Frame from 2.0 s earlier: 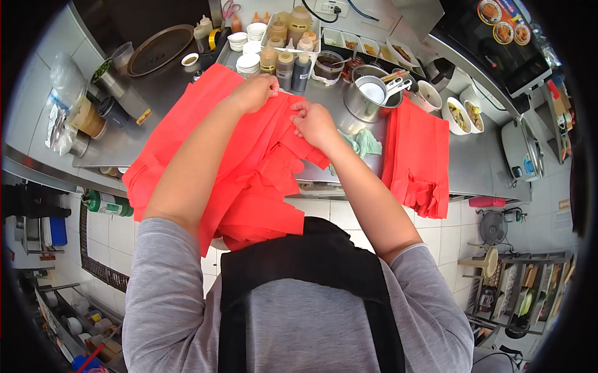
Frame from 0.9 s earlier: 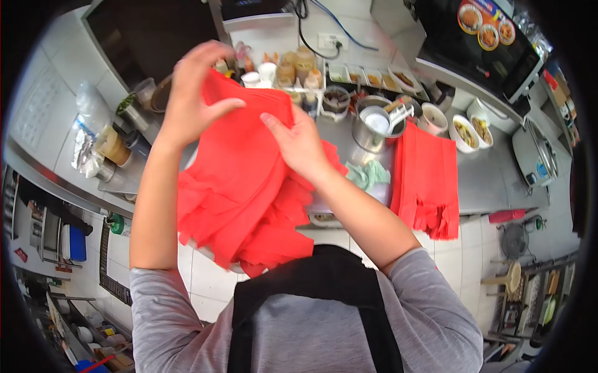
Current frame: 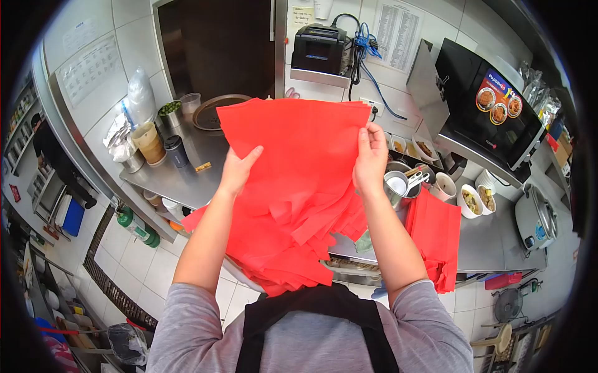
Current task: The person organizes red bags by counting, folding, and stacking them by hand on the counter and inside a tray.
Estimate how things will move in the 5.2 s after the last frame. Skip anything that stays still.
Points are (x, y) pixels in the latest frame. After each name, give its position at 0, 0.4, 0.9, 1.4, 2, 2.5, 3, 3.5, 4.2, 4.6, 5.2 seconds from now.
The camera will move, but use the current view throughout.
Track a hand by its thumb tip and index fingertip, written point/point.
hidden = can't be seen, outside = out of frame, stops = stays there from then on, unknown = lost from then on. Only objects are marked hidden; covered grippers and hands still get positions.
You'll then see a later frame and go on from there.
bunch of red bags: (292, 159) (295, 148) (301, 222) (310, 220) (298, 220) (304, 219) (300, 220) stops
left hand: (262, 150)/(254, 134) (282, 105)/(287, 85) (306, 189)/(319, 160) (330, 211)/(326, 192) (318, 166)/(321, 162) (332, 177)/(338, 176) (318, 171)/(324, 173) (317, 172)/(316, 174) (316, 172)/(315, 173) (326, 172)/(324, 172) (324, 178)/(326, 178)
right hand: (361, 129)/(361, 124) (353, 119)/(402, 92) (345, 192)/(341, 192) (338, 206)/(353, 194) (345, 190)/(347, 178) (342, 198)/(347, 187) (331, 201)/(330, 190) (336, 202)/(340, 201) (332, 200)/(334, 199) (342, 196)/(343, 196) (324, 214)/(340, 204)

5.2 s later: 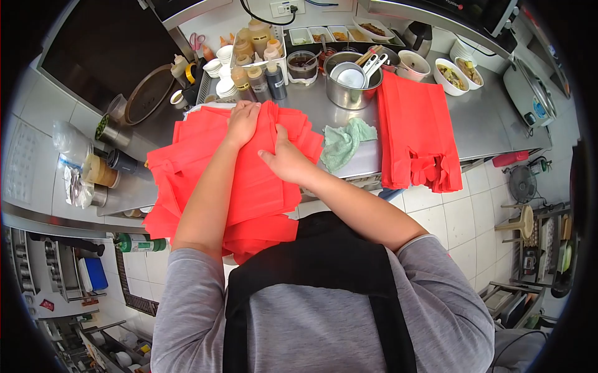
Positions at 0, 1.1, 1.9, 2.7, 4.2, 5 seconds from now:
bunch of red bags: (241, 173) (237, 180) (239, 174) (443, 100) (417, 123) (416, 124)
left hand: (254, 108)/(258, 105) (270, 171)/(276, 166) (256, 125)/(255, 106) (478, 96)/(473, 78) (396, 92)/(381, 90) (393, 116)/(391, 104)
right hand: (261, 152)/(280, 130) (290, 136)/(279, 144) (273, 162)/(273, 148) (480, 135)/(475, 118) (451, 128)/(453, 116) (437, 130)/(442, 129)

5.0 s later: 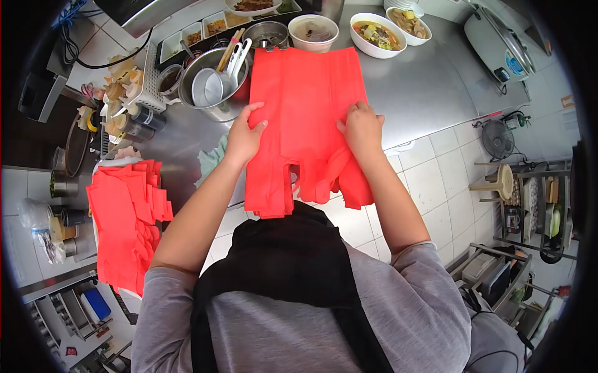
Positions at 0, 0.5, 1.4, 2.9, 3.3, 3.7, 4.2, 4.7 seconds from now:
bunch of red bags: (306, 121) (312, 123) (318, 120) (316, 123) (317, 123) (314, 119) (292, 131) (292, 131)
left hand: (267, 122)/(265, 105) (268, 123)/(262, 108) (308, 140)/(305, 111) (268, 173)/(264, 158) (267, 170)/(262, 155) (276, 162)/(269, 151) (118, 210)/(116, 204) (111, 238)/(97, 234)
right hand: (343, 121)/(352, 117) (437, 155)/(438, 150) (434, 157)/(432, 157) (361, 152)/(365, 162) (374, 167)/(373, 154) (371, 155)/(372, 139) (329, 136)/(342, 103) (140, 224)/(133, 207)

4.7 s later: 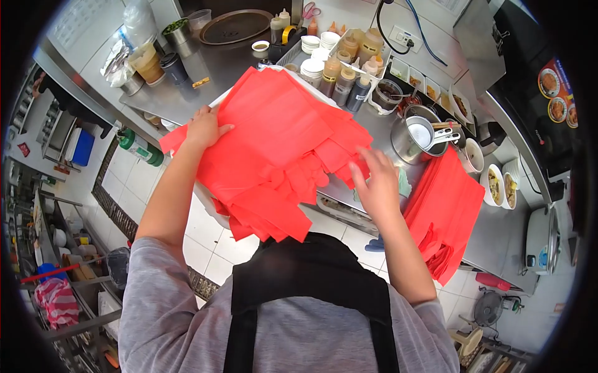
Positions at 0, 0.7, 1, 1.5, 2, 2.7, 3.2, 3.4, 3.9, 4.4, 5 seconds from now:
single red bag: (257, 140) (353, 150) (439, 248) (449, 214) (445, 208) stops
bunch of red bags: hidden (275, 136) (275, 136) (275, 136) (275, 136) (275, 136) (259, 136) (250, 131) stops
left hand: (231, 129)/(216, 108) (267, 122)/(275, 108) (380, 246)/(372, 242) (430, 220)/(425, 223) (429, 207)/(423, 207) (204, 134)/(195, 124) (209, 130)/(208, 126) (194, 112)/(203, 109) (175, 150)/(176, 148) (173, 147)/(178, 141) (174, 144)/(183, 139)
right hand: (351, 168)/(359, 151) (460, 185)/(465, 175) (494, 247)/(499, 247) (487, 205)/(488, 206) (480, 187)/(482, 189) (353, 188)/(359, 164) (203, 186)/(215, 159) (198, 152)/(210, 130) (206, 160)/(207, 140) (206, 165)/(204, 143) (187, 150)/(195, 138)

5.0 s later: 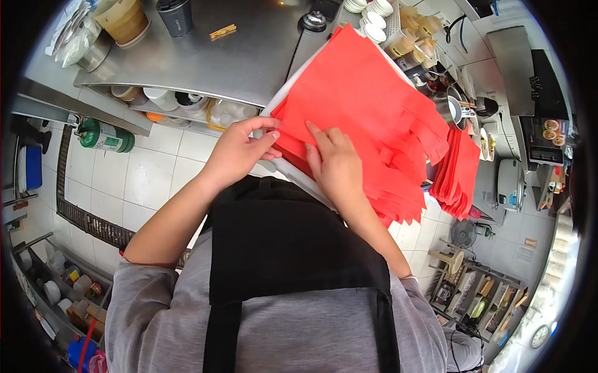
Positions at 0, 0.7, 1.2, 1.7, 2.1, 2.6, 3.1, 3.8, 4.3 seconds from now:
bunch of red bags: (355, 112) (359, 114) (357, 112) (358, 110) (367, 108) (387, 114) (434, 148) (444, 148) (439, 166)
left hand: (277, 137)/(280, 125) (277, 133)/(280, 120) (273, 131)/(276, 121) (275, 129)/(280, 121) (305, 115)/(303, 109) (330, 58)/(331, 30) (423, 142)/(438, 133) (396, 159)/(391, 132) (405, 156)/(404, 166)
right hand: (307, 145)/(314, 125) (426, 91)/(418, 67) (327, 153)/(318, 125) (312, 157)/(306, 131) (325, 151)/(322, 125) (447, 176)/(454, 162) (535, 174)/(536, 161) (548, 164)/(552, 148) (541, 171)/(548, 153)

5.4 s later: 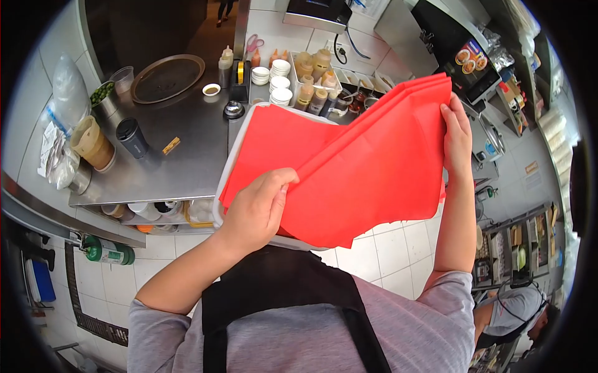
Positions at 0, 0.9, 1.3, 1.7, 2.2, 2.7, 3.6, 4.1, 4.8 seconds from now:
bunch of red bags: (374, 168) (369, 160) (339, 157) (292, 81) (421, 128) (429, 156) (418, 159) stops
left hand: (288, 190)/(291, 179) (292, 171)/(277, 166) (260, 135)/(270, 120) outside (432, 93)/(425, 87) (414, 166)/(427, 168) (234, 187)/(230, 183) (223, 208)/(226, 187) (221, 203)/(222, 190)
right hand: (444, 104)/(433, 88) (472, 101)/(458, 92) (446, 80)/(431, 74) (441, 68)/(429, 58) (482, 132)/(479, 126) (454, 185)/(454, 180) (400, 186)/(402, 176) (267, 214)/(261, 193) (250, 198)/(250, 190)

